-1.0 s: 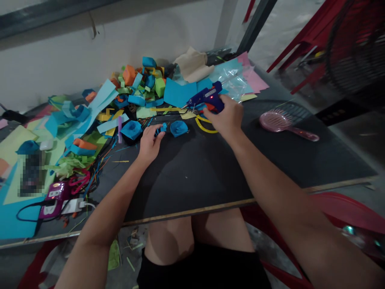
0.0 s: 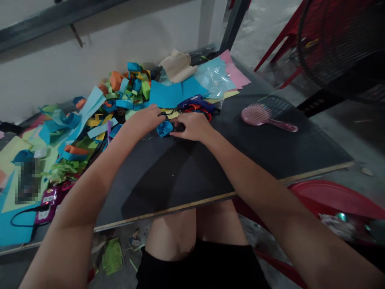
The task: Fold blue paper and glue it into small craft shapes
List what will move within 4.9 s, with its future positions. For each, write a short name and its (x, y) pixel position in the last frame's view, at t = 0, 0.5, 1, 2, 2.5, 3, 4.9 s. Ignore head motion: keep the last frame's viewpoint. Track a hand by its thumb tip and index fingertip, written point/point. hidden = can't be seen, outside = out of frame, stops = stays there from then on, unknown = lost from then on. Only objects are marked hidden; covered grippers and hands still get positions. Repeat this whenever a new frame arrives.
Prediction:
small folded blue paper strip: (162, 116) (167, 120) (169, 123) (166, 122) (166, 121) (169, 123) hidden
square blue paper sheet: (165, 95) (165, 95) (165, 95) (165, 95) (165, 95) (165, 95) (147, 95)
left hand: (156, 120)/(160, 125) (159, 124)/(159, 131) (161, 125)/(162, 131) (161, 124)/(166, 122) (162, 122)/(162, 126) (166, 124)/(163, 128) (128, 109)/(128, 115)
right hand: (172, 133)/(171, 124) (171, 134)/(170, 124) (172, 134)/(172, 127) (173, 134)/(170, 131) (173, 134)/(170, 130) (173, 135)/(171, 130) (173, 113)/(169, 116)

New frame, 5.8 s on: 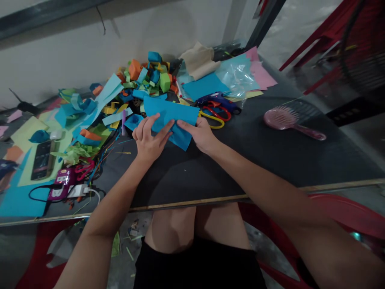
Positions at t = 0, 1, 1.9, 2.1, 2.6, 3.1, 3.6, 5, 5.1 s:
left hand: (168, 133)/(167, 122) (165, 128)/(163, 126) (167, 131)/(166, 130) (165, 131)/(164, 133) (166, 132)/(163, 134) (166, 133)/(162, 136) (166, 132)/(160, 133) (164, 130)/(160, 131) (163, 128)/(158, 130)
right hand: (177, 121)/(175, 123) (172, 129)/(176, 130) (173, 130)/(173, 130) (173, 133)/(171, 131) (173, 133)/(171, 132) (172, 136)/(170, 135) (170, 136)/(169, 132) (170, 134)/(172, 134) (170, 133)/(173, 133)

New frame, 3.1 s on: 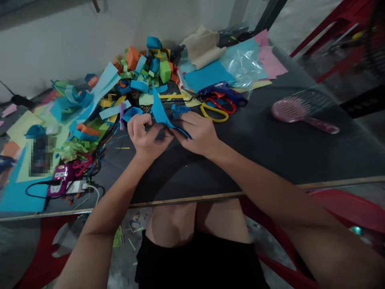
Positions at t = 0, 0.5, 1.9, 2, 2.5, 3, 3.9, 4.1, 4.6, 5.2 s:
square blue paper sheet: (164, 117) (169, 118) (165, 113) (165, 112) (174, 114) (174, 119) (170, 111) (163, 113) (170, 108) (172, 122)
left hand: (165, 127)/(162, 130) (166, 126)/(160, 127) (163, 124)/(159, 125) (162, 121)/(157, 124) (169, 121)/(164, 121) (167, 119)/(165, 123) (169, 121)/(163, 121) (167, 121)/(161, 122) unknown
right hand: (172, 130)/(170, 129) (170, 130)/(169, 126) (169, 128)/(172, 128) (170, 126)/(174, 127) (172, 125)/(171, 122) (171, 126)/(171, 123) (173, 124)/(173, 121) (171, 128)/(171, 124) (182, 117)/(176, 114) (181, 119)/(178, 117)

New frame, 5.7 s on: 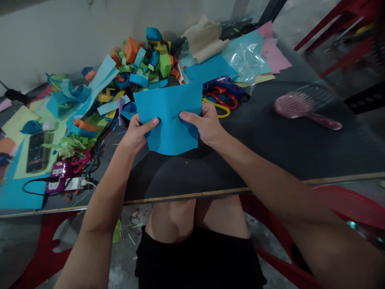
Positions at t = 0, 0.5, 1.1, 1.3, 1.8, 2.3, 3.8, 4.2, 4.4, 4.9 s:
left hand: (158, 120)/(161, 111) (157, 116)/(157, 110) (163, 118)/(163, 119) (164, 119)/(164, 119) (164, 119)/(164, 119) (165, 120)/(165, 120) (152, 111)/(155, 106) (156, 116)/(151, 101) (158, 116)/(149, 98) (165, 121)/(163, 116)
right hand: (180, 115)/(176, 112) (182, 111)/(194, 84) (176, 123)/(175, 116) (176, 123)/(175, 115) (177, 123)/(177, 114) (179, 122)/(177, 117) (183, 102)/(177, 109) (176, 112)/(174, 110) (175, 115)/(171, 108) (173, 118)/(170, 108)

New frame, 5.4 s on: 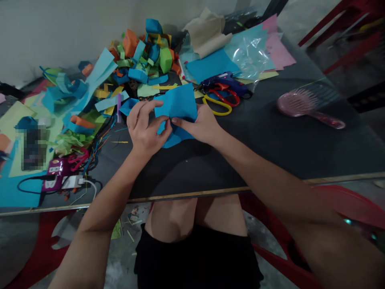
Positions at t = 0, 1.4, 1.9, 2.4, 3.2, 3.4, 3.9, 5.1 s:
right hand: (168, 123)/(174, 117) (168, 124)/(174, 118) (170, 126)/(176, 124) (173, 119)/(175, 120) (170, 119)/(178, 121) (171, 118)/(180, 119) stops

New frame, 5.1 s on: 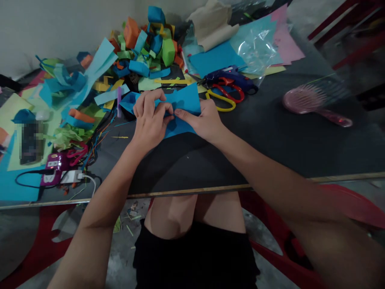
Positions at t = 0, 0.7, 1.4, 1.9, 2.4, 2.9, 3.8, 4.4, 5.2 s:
square blue paper sheet: (177, 108) (176, 106) (176, 105) (177, 106) (176, 107) (174, 112) (178, 104) stops
left hand: (173, 115)/(168, 113) (171, 114)/(169, 113) (170, 111)/(165, 106) (170, 116)/(168, 114) (170, 117)/(166, 116) (167, 118)/(162, 116) (175, 116)/(172, 111) (172, 111)/(167, 109) (174, 116)/(169, 112)
right hand: (172, 112)/(182, 116) (174, 110)/(187, 117) (174, 110)/(191, 119) (171, 116)/(177, 119) (170, 116)/(190, 124) (175, 112)/(181, 120) (172, 115)/(178, 115) (177, 107)/(186, 114) (173, 114)/(176, 117)

